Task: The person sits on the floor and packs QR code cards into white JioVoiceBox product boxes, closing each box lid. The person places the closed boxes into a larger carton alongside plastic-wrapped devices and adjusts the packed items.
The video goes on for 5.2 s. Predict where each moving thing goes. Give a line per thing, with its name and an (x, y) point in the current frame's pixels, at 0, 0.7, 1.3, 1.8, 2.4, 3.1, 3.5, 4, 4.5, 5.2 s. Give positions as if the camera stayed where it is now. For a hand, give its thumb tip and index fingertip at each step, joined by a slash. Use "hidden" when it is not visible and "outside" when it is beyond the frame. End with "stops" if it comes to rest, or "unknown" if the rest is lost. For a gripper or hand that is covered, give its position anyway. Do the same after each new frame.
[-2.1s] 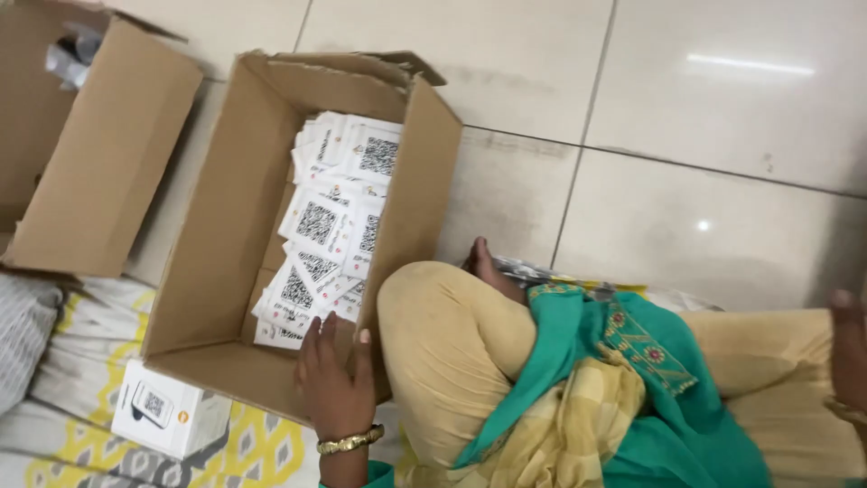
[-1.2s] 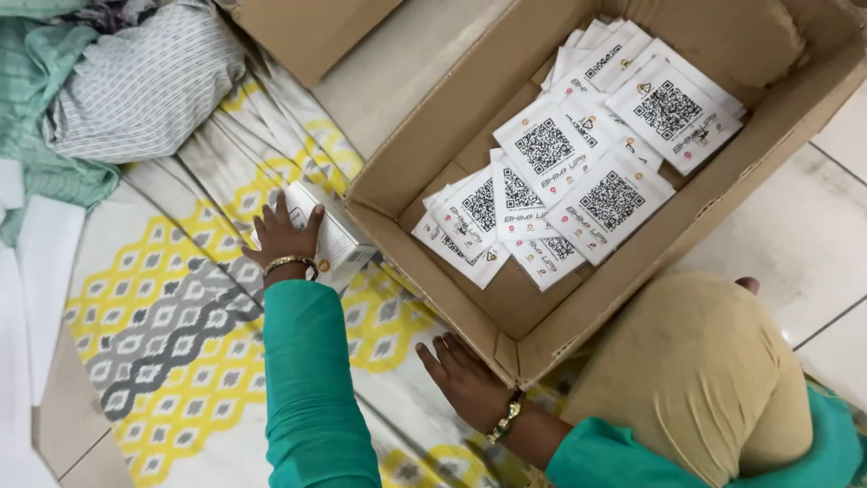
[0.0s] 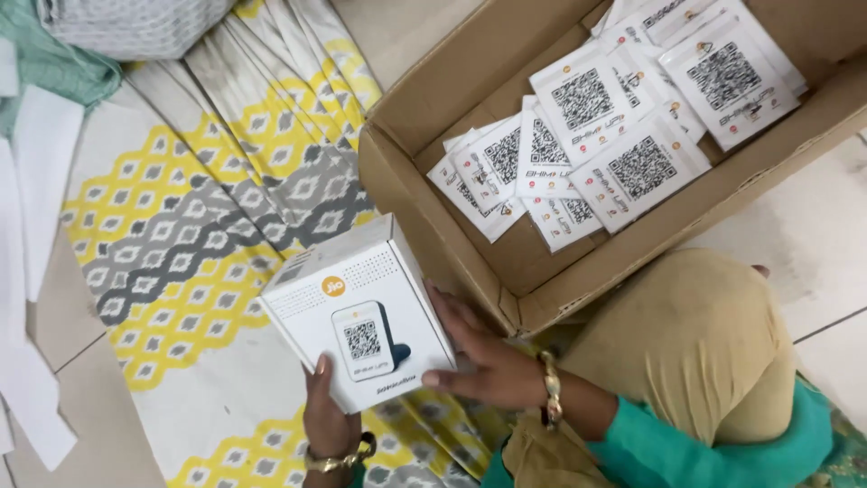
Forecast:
white JioVoiceBox product box: (358, 316) outside outside outside outside outside outside outside outside outside
left hand: (324, 360)/(323, 330) outside outside (797, 337)/(778, 324) outside (862, 420)/outside outside (863, 413)/outside (852, 424)/outside (847, 400)/outside
right hand: (429, 377)/(435, 281) outside outside outside outside outside outside outside outside outside

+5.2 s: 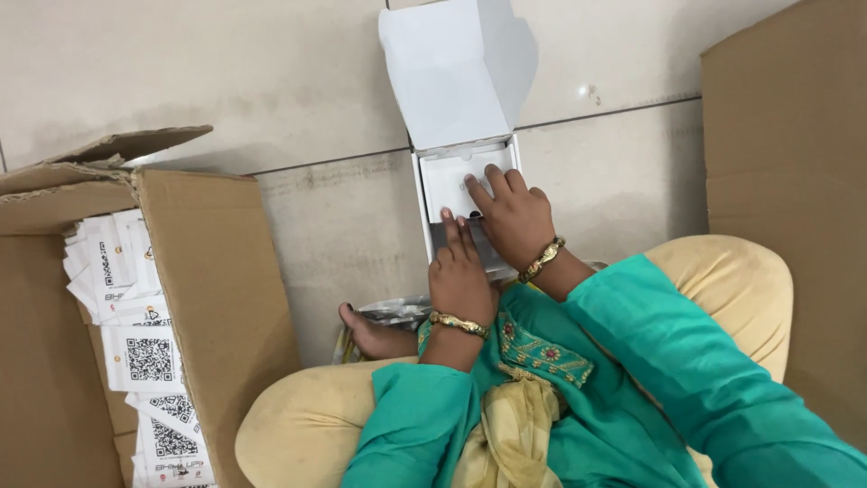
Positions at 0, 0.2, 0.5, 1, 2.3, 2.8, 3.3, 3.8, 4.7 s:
white JioVoiceBox product box: (465, 183) (465, 176) (471, 174) (465, 145) (485, 127) stops
plastic-wrapped QR speaker device: hidden hidden hidden outside outside outside (816, 148) (604, 264) (471, 233)
left hand: (487, 279)/(456, 218) (492, 284)/(456, 220) (484, 276)/(458, 217) (499, 261)/(452, 191) outside outside (659, 214)/(619, 146) (431, 202)/(464, 169) (390, 193)/(395, 182)
right hand: (484, 215)/(470, 177) (481, 213)/(470, 181) (485, 214)/(476, 181) (579, 216)/(569, 175) outside outside (752, 190)/(695, 171) (587, 206)/(607, 91) (494, 184)/(480, 178)

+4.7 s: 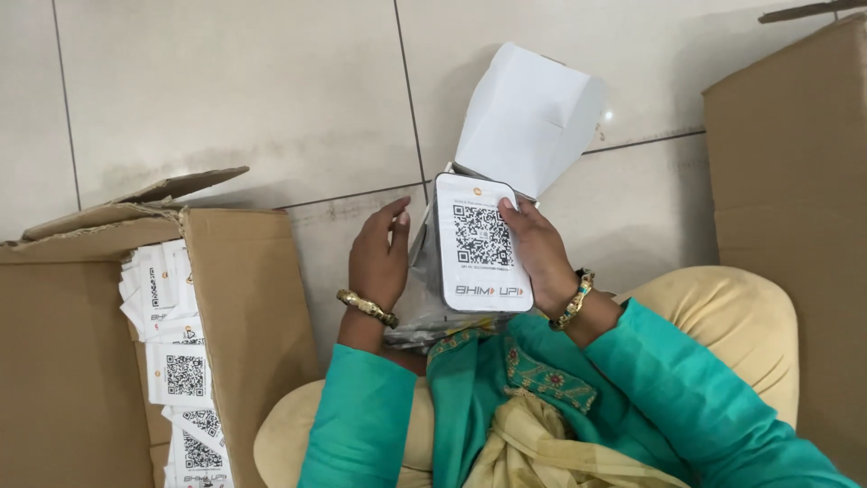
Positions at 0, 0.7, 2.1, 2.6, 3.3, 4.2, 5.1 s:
white JioVoiceBox product box: (504, 176) (488, 207) (497, 187) (490, 192) (499, 206) (488, 216) (488, 216)
plastic-wrapped QR speaker device: (482, 244) (490, 269) (502, 247) (496, 249) (507, 233) (502, 236) (517, 213)
left hand: (408, 213)/(411, 204) (454, 293)/(432, 216) (453, 241)/(453, 187) (456, 255)/(452, 180) (493, 309)/(460, 189) (504, 235)/(474, 189) (532, 238)/(501, 195)
right hand: (502, 203)/(489, 198) (505, 228)/(511, 210) (521, 202)/(529, 187) (528, 207)/(545, 190) (553, 284)/(537, 187) (511, 227)/(518, 180) (516, 236)/(523, 176)

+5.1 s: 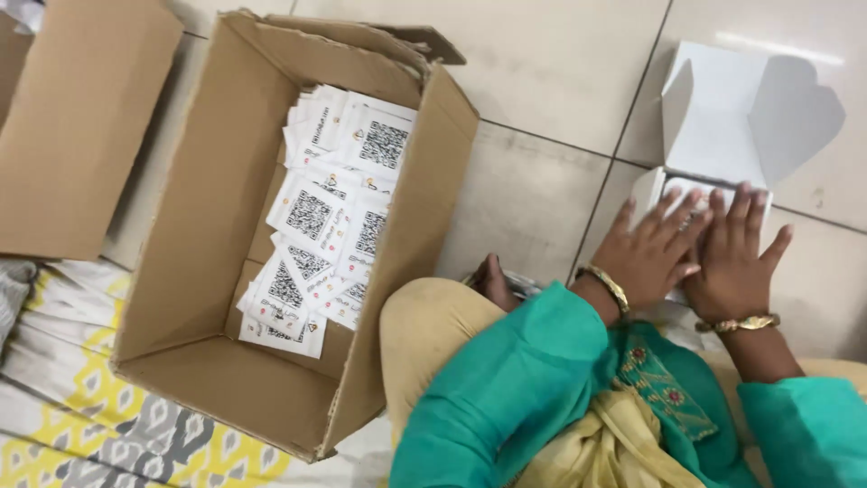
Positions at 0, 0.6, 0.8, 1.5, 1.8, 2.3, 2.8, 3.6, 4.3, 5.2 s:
white JioVoiceBox product box: (707, 197) (707, 197) (707, 197) (707, 197) (707, 197) (707, 197) (707, 197) (707, 197) (668, 214) (685, 249)
plastic-wrapped QR speaker device: (702, 224) (682, 237) (682, 237) (682, 237) (682, 237) hidden hidden hidden hidden hidden
QR code card: (308, 214) (308, 214) (307, 194) (324, 193) (295, 211) (571, 228) (647, 248) (648, 251) (651, 241) hidden
left hand: (699, 255)/(693, 199) (474, 218)/(477, 199) (316, 193)/(304, 188) (318, 197)/(298, 194) (272, 190)/(270, 183) (533, 279)/(515, 192) (618, 304)/(622, 235) (643, 311)/(636, 233) (648, 297)/(627, 227) (628, 274)/(645, 177)
right hand: (689, 244)/(732, 192) (517, 185)/(531, 130) (320, 170)/(323, 138) (328, 214)/(345, 185) (330, 202)/(345, 172) (623, 221)/(628, 213) (681, 265)/(702, 236) (726, 217)/(742, 205) (776, 211)/(762, 162) (752, 284)/(783, 190)

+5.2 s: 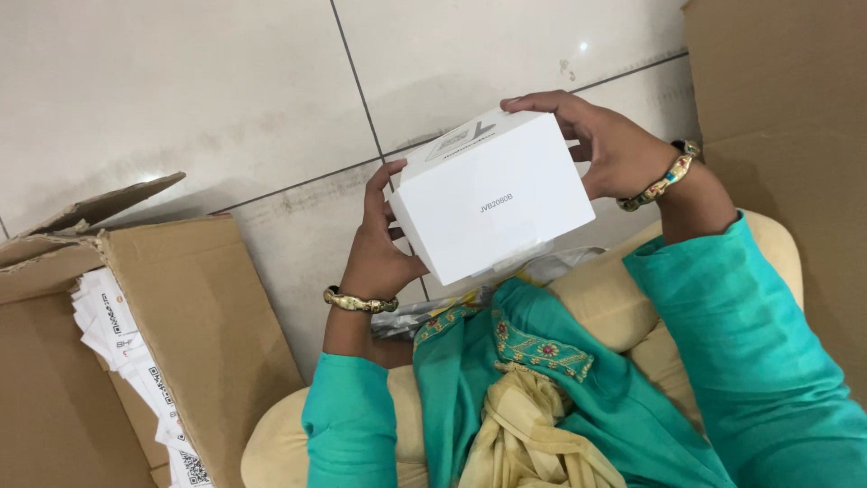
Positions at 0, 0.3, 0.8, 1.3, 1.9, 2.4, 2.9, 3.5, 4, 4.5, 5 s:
white JioVoiceBox product box: (488, 197) (491, 200) (492, 197) (479, 201) (481, 207) (473, 205) (477, 206) (478, 204) (465, 192) (468, 192) (456, 163)
left hand: (449, 257)/(401, 162) (453, 255)/(398, 165) (453, 254)/(397, 165) (445, 248)/(391, 168) (465, 247)/(422, 180) (449, 228)/(386, 179) (489, 281)/(452, 247) (493, 291)/(468, 268) (463, 259)/(460, 202) (457, 241)/(464, 204) (460, 222)/(426, 202)
right hand: (545, 205)/(512, 103) (549, 208)/(509, 106) (559, 199)/(520, 102) (551, 205)/(510, 120) (523, 191)/(523, 132) (507, 182)/(513, 147) (540, 273)/(543, 224) (542, 284)/(534, 232) (520, 249)/(473, 198) (505, 226)/(478, 198) (488, 199)/(500, 167)

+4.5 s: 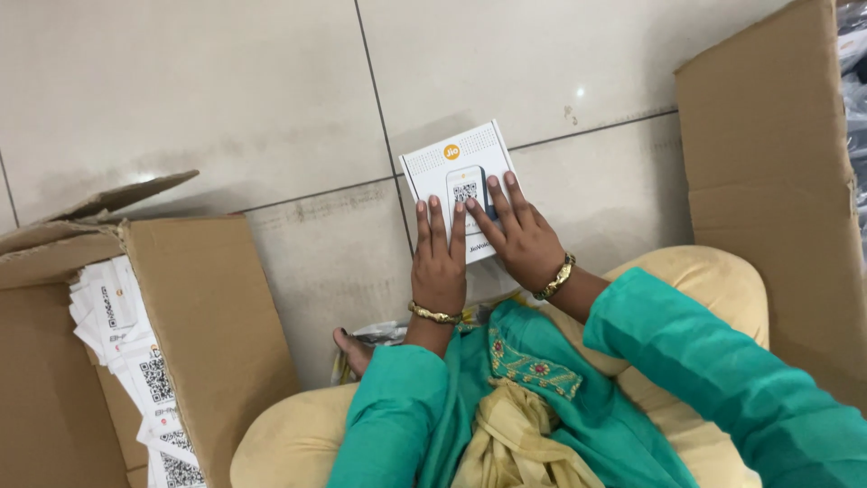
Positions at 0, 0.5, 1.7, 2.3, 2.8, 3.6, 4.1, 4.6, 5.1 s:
white JioVoiceBox product box: (462, 192) (453, 167) outside hidden hidden hidden hidden hidden hidden
left hand: (450, 239)/(457, 203) (453, 221)/(422, 203) (858, 487)/outside (835, 450)/(864, 417) outside outside outside outside outside/(302, 396)
right hand: (496, 227)/(470, 197) (481, 200)/(495, 172) outside (846, 414)/outside unknown

